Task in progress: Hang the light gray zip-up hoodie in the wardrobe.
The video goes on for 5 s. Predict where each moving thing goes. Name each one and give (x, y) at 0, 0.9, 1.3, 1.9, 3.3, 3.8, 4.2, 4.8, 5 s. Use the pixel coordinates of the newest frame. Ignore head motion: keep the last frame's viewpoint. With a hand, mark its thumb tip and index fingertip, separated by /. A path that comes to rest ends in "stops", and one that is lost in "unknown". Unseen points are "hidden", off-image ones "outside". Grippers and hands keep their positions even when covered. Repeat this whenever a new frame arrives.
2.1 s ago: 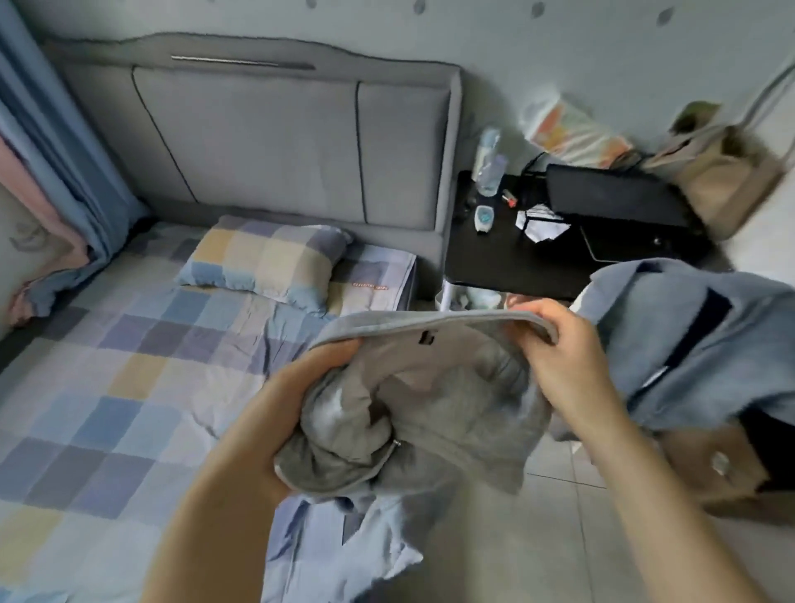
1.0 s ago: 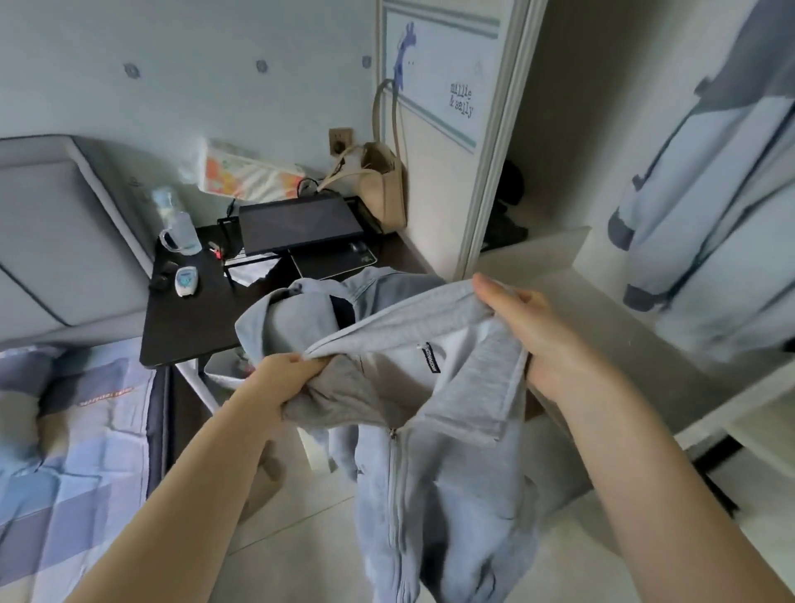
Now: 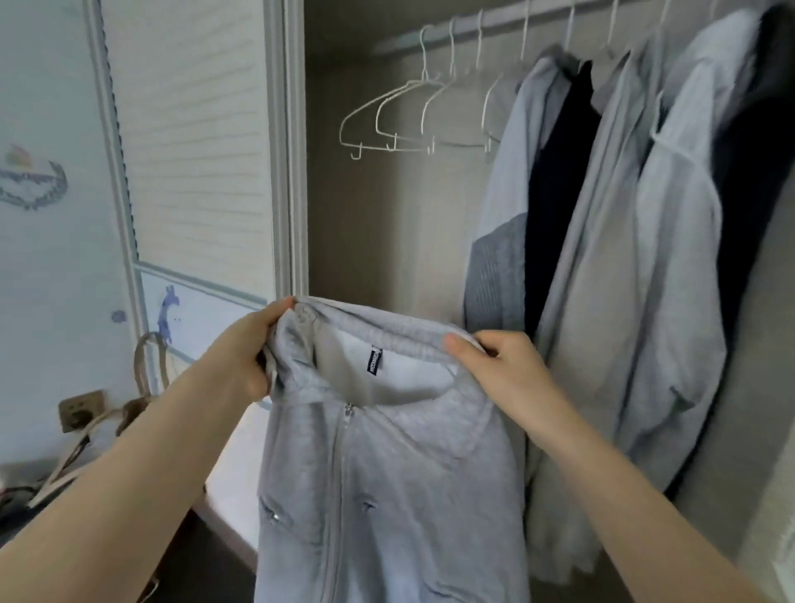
light gray zip-up hoodie: (388, 466) (380, 295) (386, 282) (374, 290) (401, 480) (425, 452) (387, 418) (325, 374) (305, 375)
white wire hanger: (499, 112) (489, 98) (503, 88) (524, 72) (591, 416) (533, 377) (492, 340) (354, 186) (332, 189)
left hand: (296, 298)/(310, 308) (364, 196)/(371, 207) (372, 197)/(379, 210) (364, 210)/(372, 221) (410, 307)/(392, 325) (468, 261)/(456, 283) (415, 288)/(355, 284) (293, 200)/(253, 253) (267, 202)/(229, 251)
right hand: (446, 335)/(482, 369) (478, 59)/(497, 54) unknown

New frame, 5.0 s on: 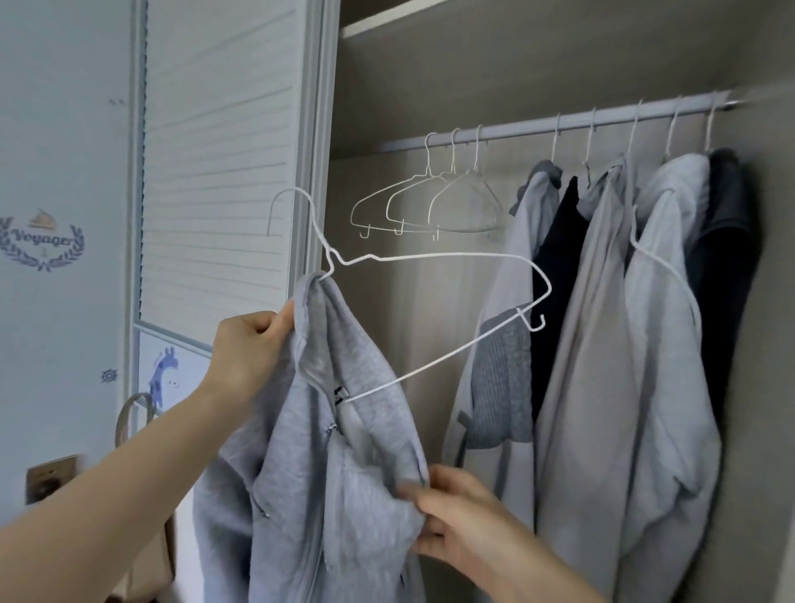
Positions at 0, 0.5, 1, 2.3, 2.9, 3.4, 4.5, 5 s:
light gray zip-up hoodie: (323, 472) (344, 488) (346, 483) (443, 433) (416, 441) (413, 444) (405, 411) (497, 368)
white wire hanger: (379, 311) (353, 358) (345, 345) (438, 260) (419, 262) (393, 273) (393, 274) (437, 204)
left hand: (297, 298)/(258, 344) (270, 334)/(221, 377) (257, 324)/(216, 372) (382, 240)/(335, 272) (364, 258)/(334, 300) (337, 270)/(299, 306) (344, 300)/(330, 327) (430, 329)/(446, 309)
right hand: (396, 494)/(391, 486) (516, 431)/(519, 401) (531, 418)/(508, 396) (579, 209)/(582, 223) (533, 341)/(561, 323) (525, 306)/(506, 324) (518, 332)/(506, 343) (496, 234)/(490, 238)

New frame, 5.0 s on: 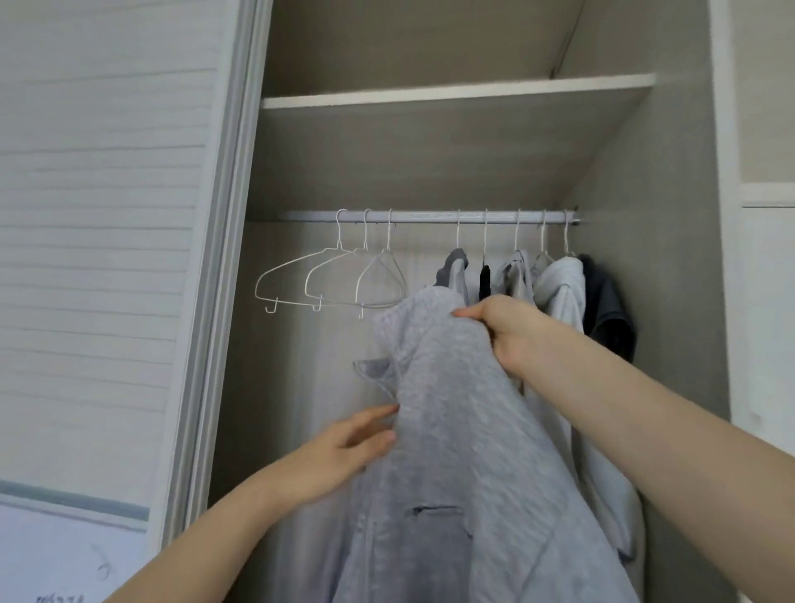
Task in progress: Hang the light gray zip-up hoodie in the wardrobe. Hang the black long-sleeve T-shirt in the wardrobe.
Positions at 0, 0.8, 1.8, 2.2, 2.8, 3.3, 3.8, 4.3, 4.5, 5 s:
light gray zip-up hoodie: (466, 466) (382, 373) (382, 404) (361, 490) (426, 589) stops
white wire hanger: (416, 299) (424, 226) (406, 260) (414, 251) hidden hidden hidden hidden hidden hidden
left hand: (394, 431)/(402, 403) (378, 344)/(393, 330) (369, 399)/(379, 377) (319, 478)/(327, 447) unknown
right hand: (454, 324)/(444, 326) (420, 223)/(419, 232) (404, 275)/(424, 273) (390, 374)/(392, 362) outside unknown

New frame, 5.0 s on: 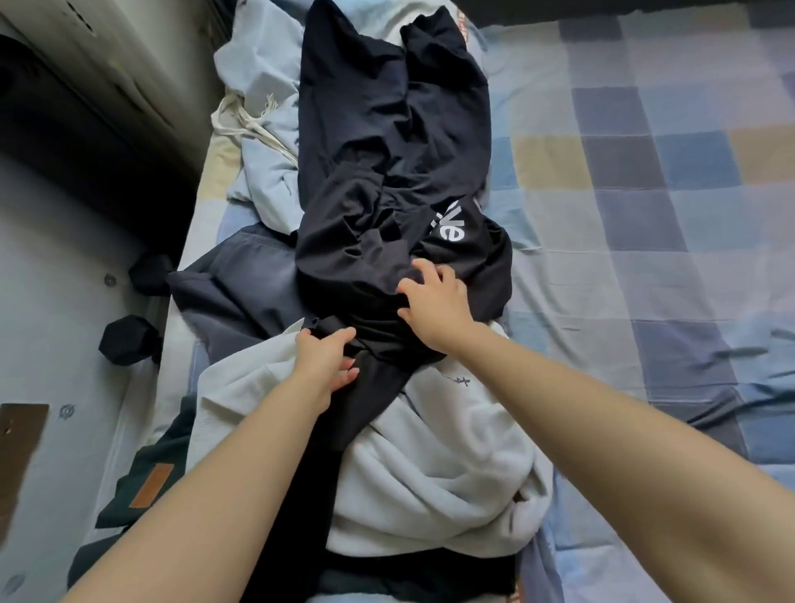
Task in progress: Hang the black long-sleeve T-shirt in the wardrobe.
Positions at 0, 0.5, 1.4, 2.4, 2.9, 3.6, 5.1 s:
black long-sleeve T-shirt: (397, 280) (404, 339) outside hidden hidden hidden hidden
left hand: (353, 331)/(313, 330) (372, 318)/(377, 341) unknown
right hand: (408, 304)/(402, 278) (432, 418)/(424, 436) outside unknown

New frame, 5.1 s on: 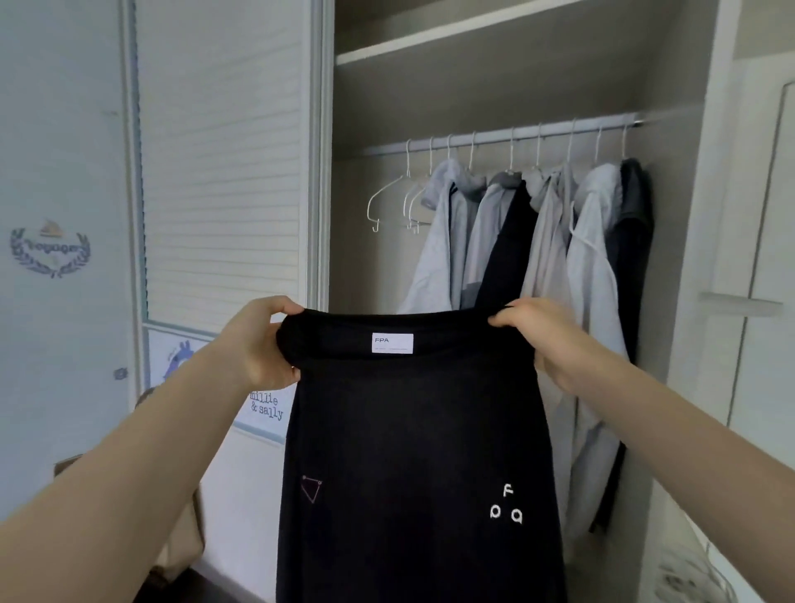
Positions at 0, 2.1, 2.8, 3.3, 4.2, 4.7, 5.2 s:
black long-sleeve T-shirt: (420, 460) (320, 308) (301, 369) (276, 423) (390, 395) (403, 402) (360, 403)
white wire hanger: (422, 201) (431, 188) (386, 276) (401, 376) (469, 343) (484, 343) (435, 272)
left hand: (308, 317)/(312, 323) (330, 250)/(337, 256) (321, 273)/(318, 281) (297, 304)/(289, 309) (436, 269)/(438, 274) (439, 264)/(419, 275) (372, 233)/(365, 262)
right hand: (486, 322)/(483, 320) (428, 180)/(431, 187) (374, 309)/(379, 289) (404, 336)/(388, 339) (452, 277)/(441, 286) (475, 281)/(478, 270) (412, 423)/(423, 407)

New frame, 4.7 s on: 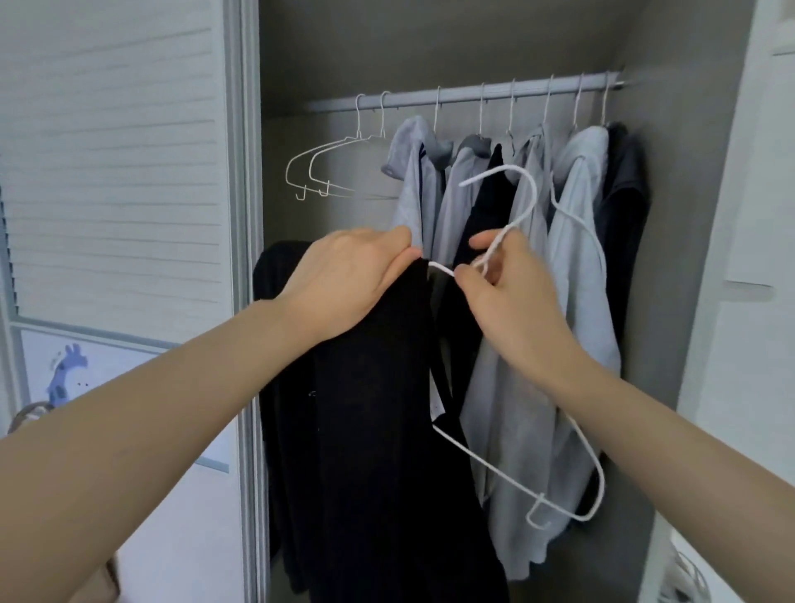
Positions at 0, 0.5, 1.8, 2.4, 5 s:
black long-sleeve T-shirt: (366, 441) (305, 443) (376, 444) (405, 346) (348, 257)
white wire hanger: (478, 354) (405, 255) (409, 246) (398, 163) (378, 133)
left hand: (414, 245)/(384, 261) (316, 200)/(307, 241) (283, 252)/(249, 282) (274, 180)/(258, 217) (336, 224)/(347, 216)
right hand: (463, 268)/(467, 252) (378, 461)/(391, 435) (483, 260)/(482, 272) (514, 183)/(543, 202) unknown

